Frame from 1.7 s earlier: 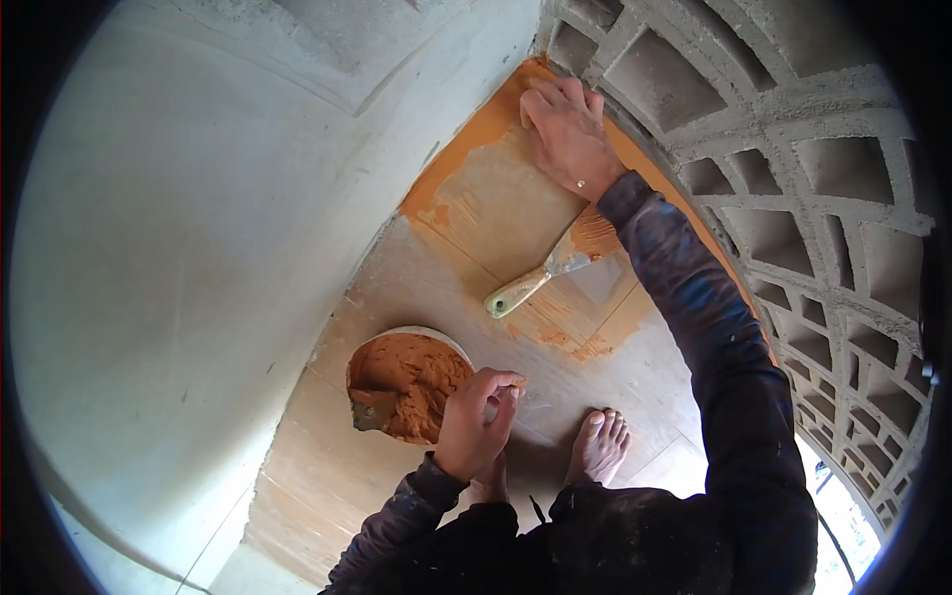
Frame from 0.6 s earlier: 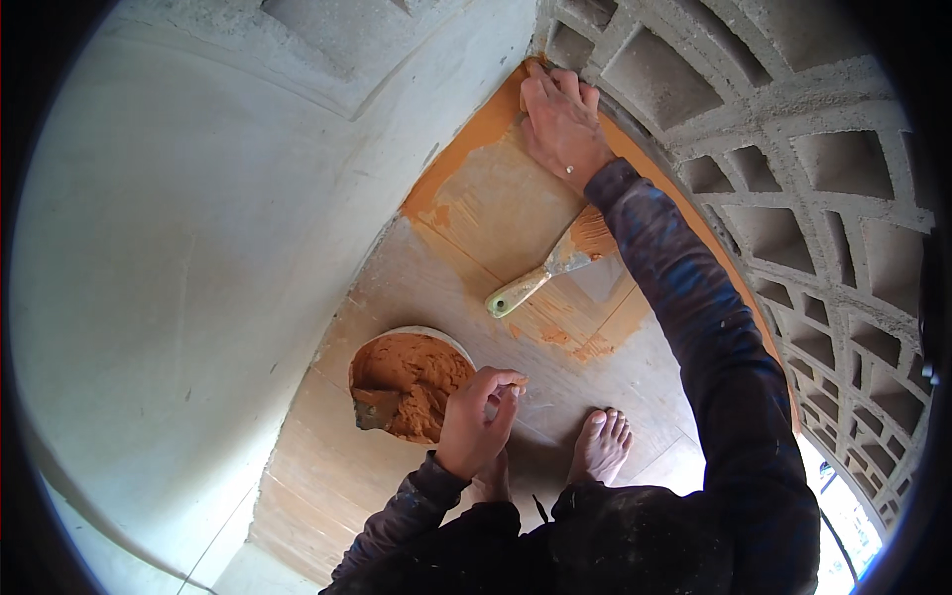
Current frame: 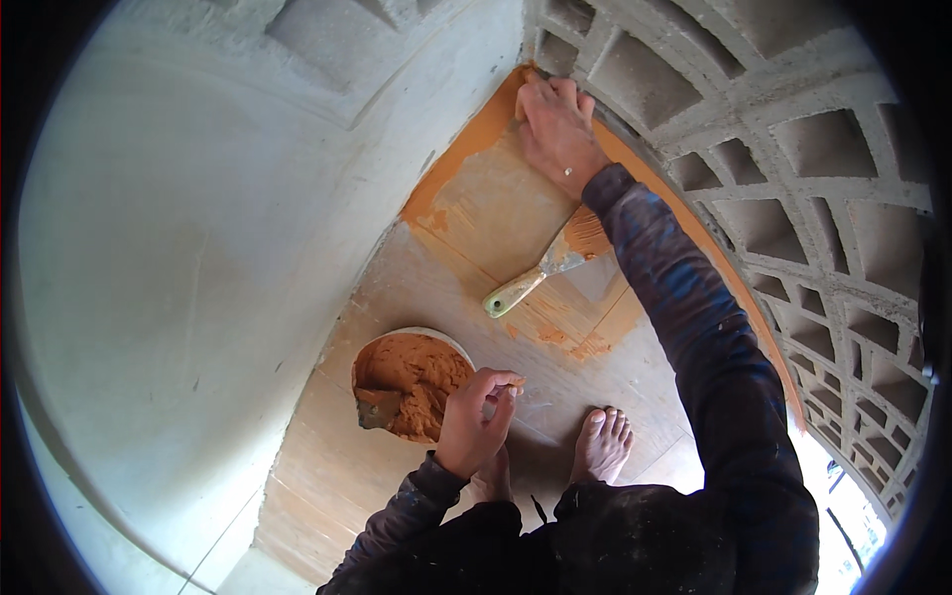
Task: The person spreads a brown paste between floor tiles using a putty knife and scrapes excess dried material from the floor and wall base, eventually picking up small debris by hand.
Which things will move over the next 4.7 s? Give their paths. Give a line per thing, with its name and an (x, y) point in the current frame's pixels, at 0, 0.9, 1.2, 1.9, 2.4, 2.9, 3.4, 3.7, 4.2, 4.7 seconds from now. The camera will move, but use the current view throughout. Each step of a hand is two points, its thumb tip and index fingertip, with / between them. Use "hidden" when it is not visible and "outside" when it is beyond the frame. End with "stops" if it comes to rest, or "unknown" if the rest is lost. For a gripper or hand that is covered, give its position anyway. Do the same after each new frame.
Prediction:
putty knife with pale green handle: (547, 265) (547, 265) (547, 265) (547, 265) (547, 265) (547, 265) (547, 265) (547, 260) (558, 289) (407, 335)
small bucket of brown paste: (415, 385) (415, 385) (415, 385) (415, 385) (417, 390) (427, 386) (503, 408) stops
left hand: (507, 392)/(515, 382) (389, 438)/(379, 420) (386, 439)/(359, 425) (394, 406)/(391, 399) (395, 413)/(394, 410) (408, 420)/(401, 409) (464, 447)/(463, 437) (408, 411)/(413, 404) (398, 416)/(404, 407) (341, 373)/(341, 359)
right hand: (525, 129)/(524, 116) (519, 313)/(503, 296) (507, 354)/(490, 340) (565, 392)/(549, 384) (574, 423)/(568, 412) (560, 415)/(545, 406) (559, 318)/(554, 300) (523, 265)/(525, 290) (568, 294)/(555, 304) (412, 343)/(415, 327)

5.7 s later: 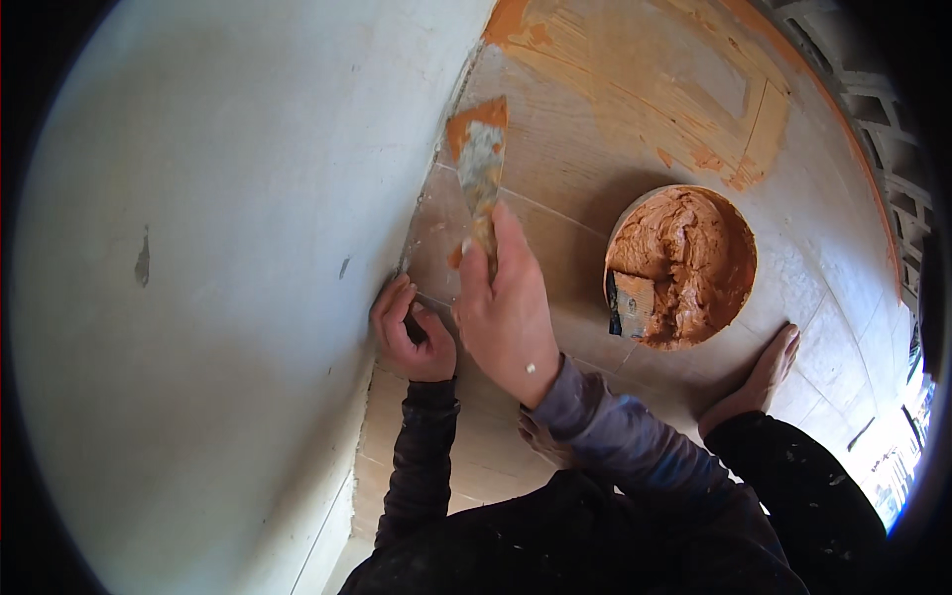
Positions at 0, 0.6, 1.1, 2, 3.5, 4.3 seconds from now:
putty knife with pale green handle: (480, 186) (451, 261) (657, 244) (573, 217) (478, 184) (422, 266)
left hand: (414, 307)/(410, 285) (403, 305)/(400, 269) (517, 147)/(488, 84) (499, 209)/(475, 148) (472, 295)/(451, 251) (448, 369)/(412, 334)
right hand: (470, 248)/(486, 212) (443, 350)/(460, 286) (623, 313)/(635, 245) (573, 272)/(555, 204) (465, 236)/(470, 167) (418, 317)/(416, 266)

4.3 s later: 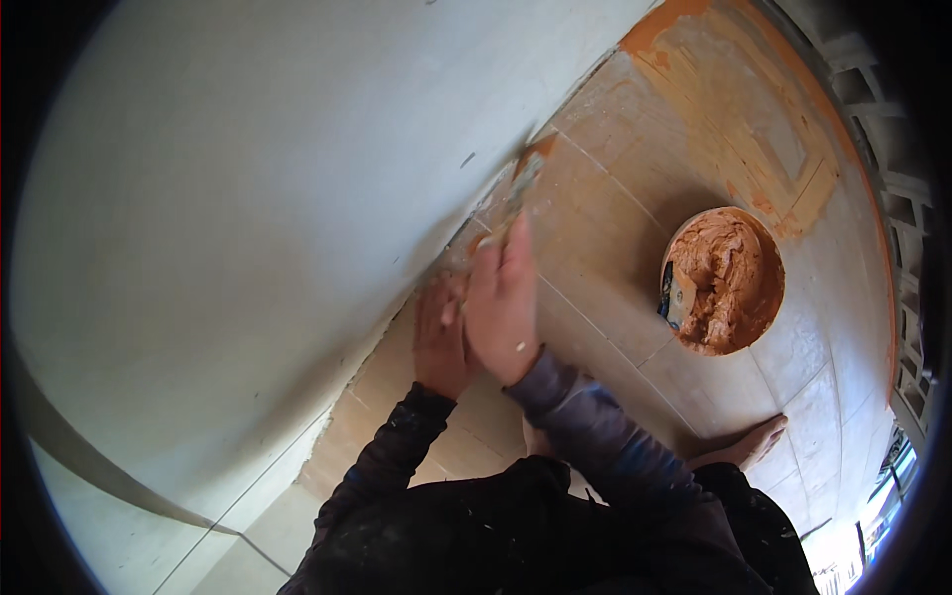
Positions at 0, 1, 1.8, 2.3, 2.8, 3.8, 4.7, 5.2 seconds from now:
putty knife with pale green handle: (515, 196) (449, 291) (520, 230) (520, 280) (528, 241) (469, 299) (498, 281) (482, 201)
left hand: (474, 325)/(452, 280) (443, 320)/(427, 277) (486, 297)/(455, 254) (470, 311)/(451, 267) (476, 302)/(464, 255) (449, 354)/(405, 328) (476, 347)/(451, 322) (485, 334)/(448, 304)
right hand: (487, 246)/(497, 203) (435, 333)/(462, 282) (503, 263)/(492, 245) (527, 303)/(514, 298) (564, 265)/(549, 251) (462, 330)/(452, 306) (548, 268)/(519, 264) (529, 196)/(493, 195)

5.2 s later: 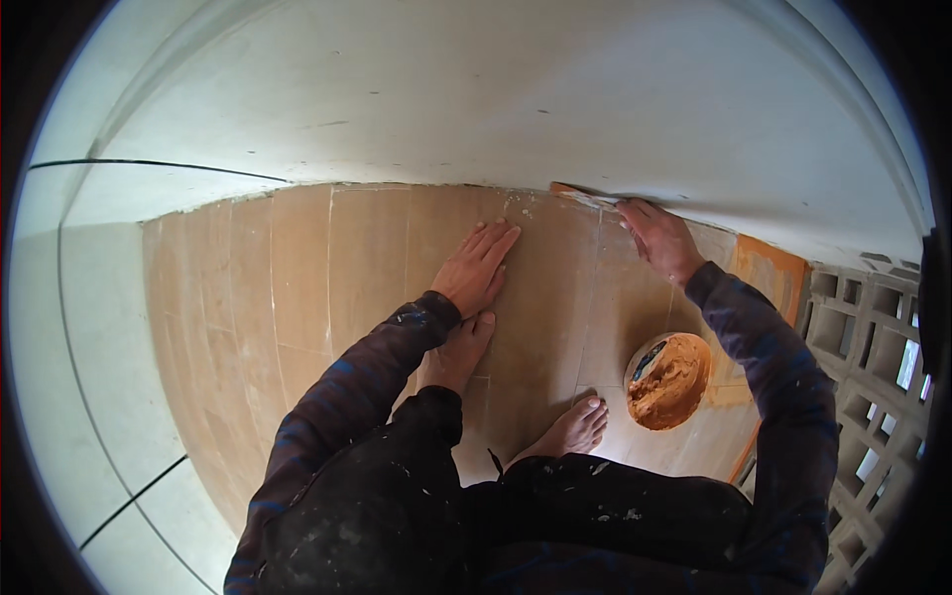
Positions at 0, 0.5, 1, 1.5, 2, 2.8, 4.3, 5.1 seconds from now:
putty knife with pale green handle: (607, 204) (584, 198) (569, 201) (571, 196) (630, 217) (659, 242) (376, 177) (391, 182)
left hand: (498, 269)/(505, 224) (504, 268)/(506, 221) (497, 256)/(487, 207) (491, 248)/(489, 214) (511, 251)/(516, 218) (545, 284)/(555, 240) (315, 372)/(312, 374) (308, 382)/(306, 374)
right hand: (631, 234)/(619, 210) (608, 223)/(596, 203) (593, 221)/(583, 204) (594, 221)/(584, 206) (648, 239)/(640, 225) (672, 257)/(667, 247) (401, 176)/(402, 172) (406, 176)/(406, 170)

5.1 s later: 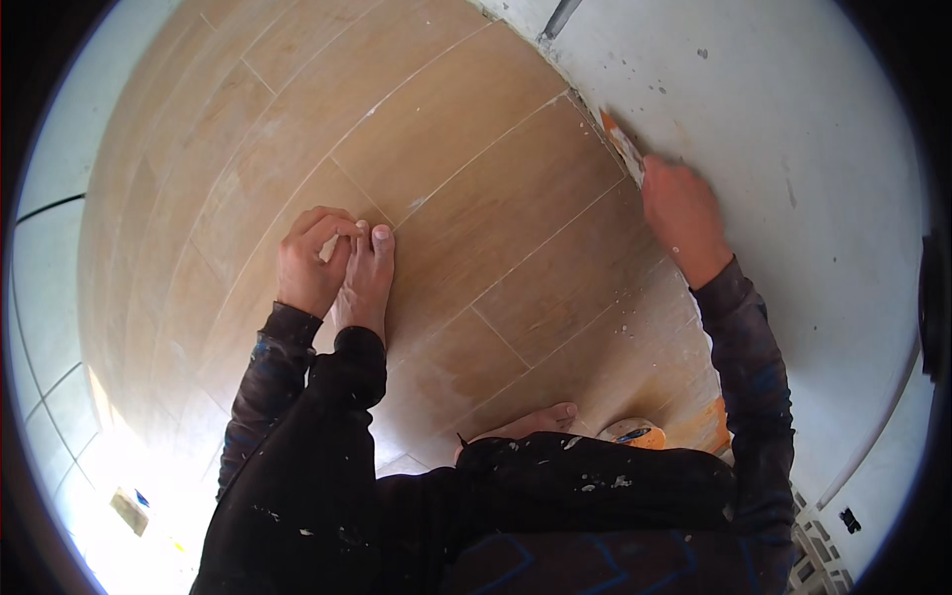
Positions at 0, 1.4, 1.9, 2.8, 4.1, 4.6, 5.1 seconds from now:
putty knife with pale green handle: (632, 158) (665, 242) (605, 139) (600, 183) (504, 177) (539, 177) (536, 176)
left hand: (344, 231)/(353, 221) (578, 297)/(610, 272) (520, 203)/(537, 153) (533, 283)/(566, 251) (408, 182)/(428, 150) unknown
right hand: (653, 173)/(654, 167) (669, 272)/(666, 258) (616, 165)/(619, 153) (596, 192)/(594, 193) (503, 177)/(496, 178) (530, 175)/(524, 171) (525, 173)/(518, 178)

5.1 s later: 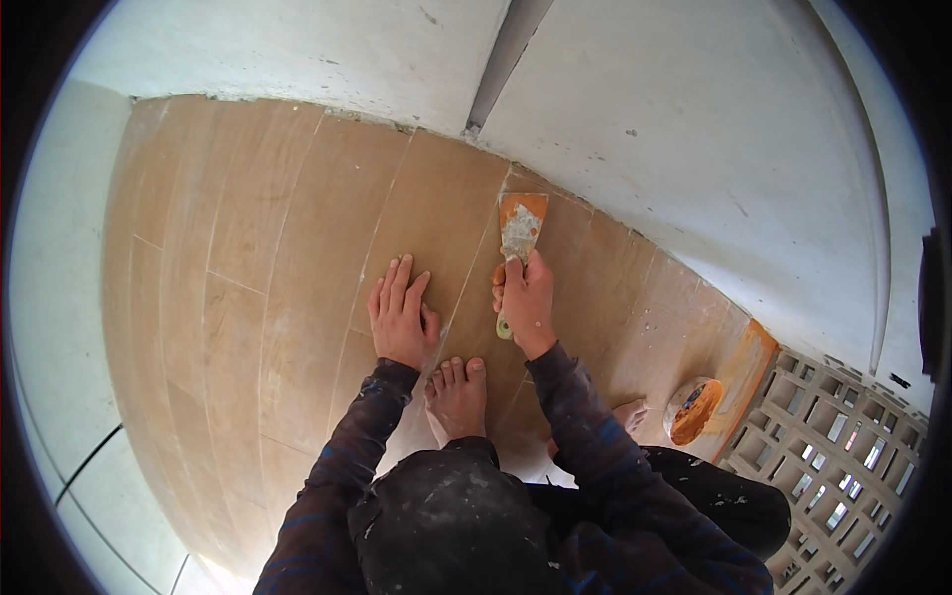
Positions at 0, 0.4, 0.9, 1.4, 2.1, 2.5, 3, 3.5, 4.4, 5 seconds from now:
putty knife with pale green handle: (516, 256) (505, 260) (506, 253) (504, 233) (507, 256) (524, 336) (520, 264) (374, 108) (312, 125) (247, 97)
right hand: (507, 259)/(504, 265) (495, 261)/(497, 272) (498, 249)/(499, 259) (490, 243)/(487, 254) (496, 260)/(494, 267) (518, 339)/(515, 337) (526, 276)/(510, 274) (393, 125)/(398, 120) (333, 140)/(333, 142) (259, 94)/(264, 89)

